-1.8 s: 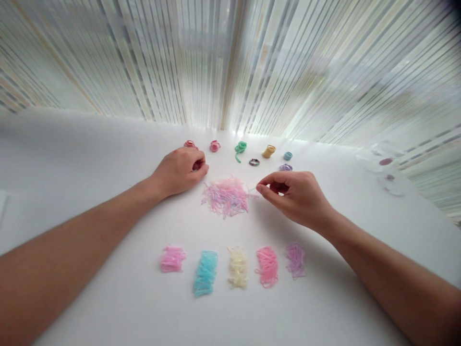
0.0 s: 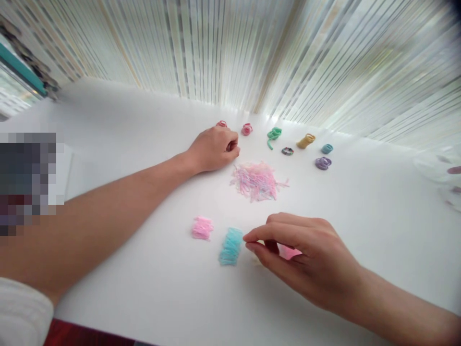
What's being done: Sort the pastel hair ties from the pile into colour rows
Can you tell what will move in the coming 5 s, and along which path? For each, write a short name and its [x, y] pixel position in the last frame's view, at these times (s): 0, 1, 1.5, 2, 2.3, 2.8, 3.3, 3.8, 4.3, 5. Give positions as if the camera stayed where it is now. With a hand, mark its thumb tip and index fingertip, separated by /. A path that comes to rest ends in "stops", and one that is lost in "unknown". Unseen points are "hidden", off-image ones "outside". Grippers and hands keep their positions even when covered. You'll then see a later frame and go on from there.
light pink hair tie: hidden hidden hidden [282, 183] [283, 182] [289, 179] [296, 175] [292, 185] [286, 186] [286, 186]
right hand: [254, 238]/[245, 251] [278, 213]/[273, 219] [302, 164]/[301, 170] [292, 181]/[285, 179] [290, 181]/[289, 184] [292, 181]/[294, 186] [297, 171]/[300, 180] [296, 182]/[294, 185] [292, 189]/[292, 186] [293, 185]/[292, 188]

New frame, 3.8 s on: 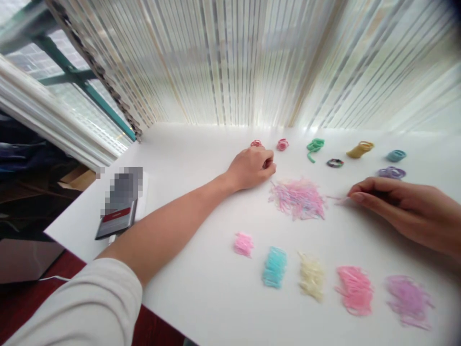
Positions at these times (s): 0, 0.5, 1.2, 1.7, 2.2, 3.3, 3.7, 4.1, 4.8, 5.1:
light pink hair tie: [344, 201] [336, 202] [335, 202] [335, 199] [336, 200] [335, 200] [336, 199] [336, 200] [329, 220] [324, 233]
right hand: [349, 197]/[348, 201] [345, 206]/[345, 202] [345, 200]/[344, 204] [345, 198]/[347, 204] [345, 198]/[347, 203] [345, 199]/[346, 204] [345, 198]/[348, 204] [345, 198]/[350, 205] [336, 217]/[342, 229] [336, 225]/[342, 242]

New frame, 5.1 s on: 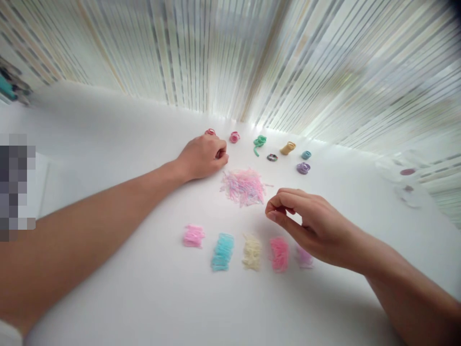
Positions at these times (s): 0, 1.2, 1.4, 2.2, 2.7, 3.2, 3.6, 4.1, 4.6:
right hand: [272, 209]/[275, 222] [227, 221]/[226, 232] [279, 175]/[282, 181] [281, 178]/[279, 181] [273, 185]/[272, 186] stops

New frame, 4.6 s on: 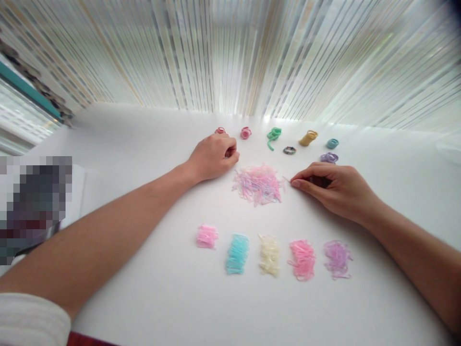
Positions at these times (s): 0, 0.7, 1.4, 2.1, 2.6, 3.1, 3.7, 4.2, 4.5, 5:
lilac hair tie: [287, 181] [288, 179] [288, 179] [295, 175] [297, 172] [296, 173] [297, 174] [298, 177] [301, 181] [299, 183]
right hand: [289, 181]/[292, 185] [289, 181]/[292, 185] [289, 180]/[294, 185] [295, 174]/[302, 180] [299, 171]/[305, 179] [300, 172]/[305, 179] [300, 173]/[302, 180] [299, 173]/[302, 180] [299, 172]/[303, 181] [302, 176]/[303, 185]

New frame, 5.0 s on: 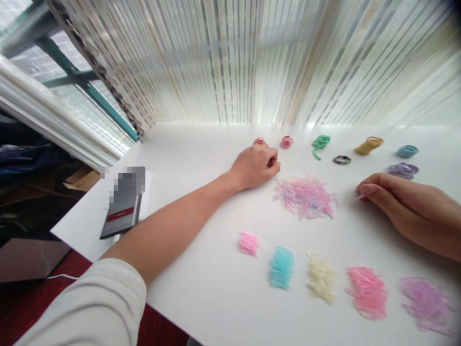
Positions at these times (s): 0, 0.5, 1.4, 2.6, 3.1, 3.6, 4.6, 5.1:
lilac hair tie: [359, 197] [364, 193] [349, 198] [345, 198] [337, 220] [337, 220] [435, 281] [432, 281]
left hand: [276, 163]/[272, 169] [275, 162]/[268, 166] [275, 162]/[267, 165] [275, 162]/[269, 166] [275, 161]/[269, 166] [276, 160]/[268, 164] [275, 160]/[265, 161] [274, 160]/[265, 161]
right hand: [364, 189]/[365, 200] [358, 178]/[379, 202] [363, 202]/[356, 199] [356, 198]/[357, 200] [354, 222]/[351, 223] [353, 222]/[352, 224] [455, 280]/outside [456, 287]/[460, 301]

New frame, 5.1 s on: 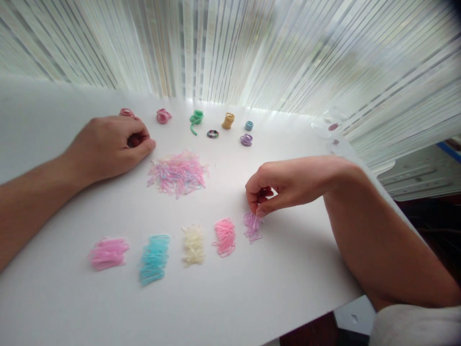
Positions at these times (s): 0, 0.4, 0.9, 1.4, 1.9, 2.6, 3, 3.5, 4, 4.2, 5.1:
right hand: [260, 213]/[262, 221] [242, 191]/[248, 191] [222, 155]/[235, 161] [222, 156]/[235, 163] [223, 155]/[235, 163] [226, 156]/[235, 165] [226, 155]/[234, 165] [225, 155]/[234, 166] [221, 172]/[212, 170] [220, 179]/[203, 171] [219, 180]/[215, 180]

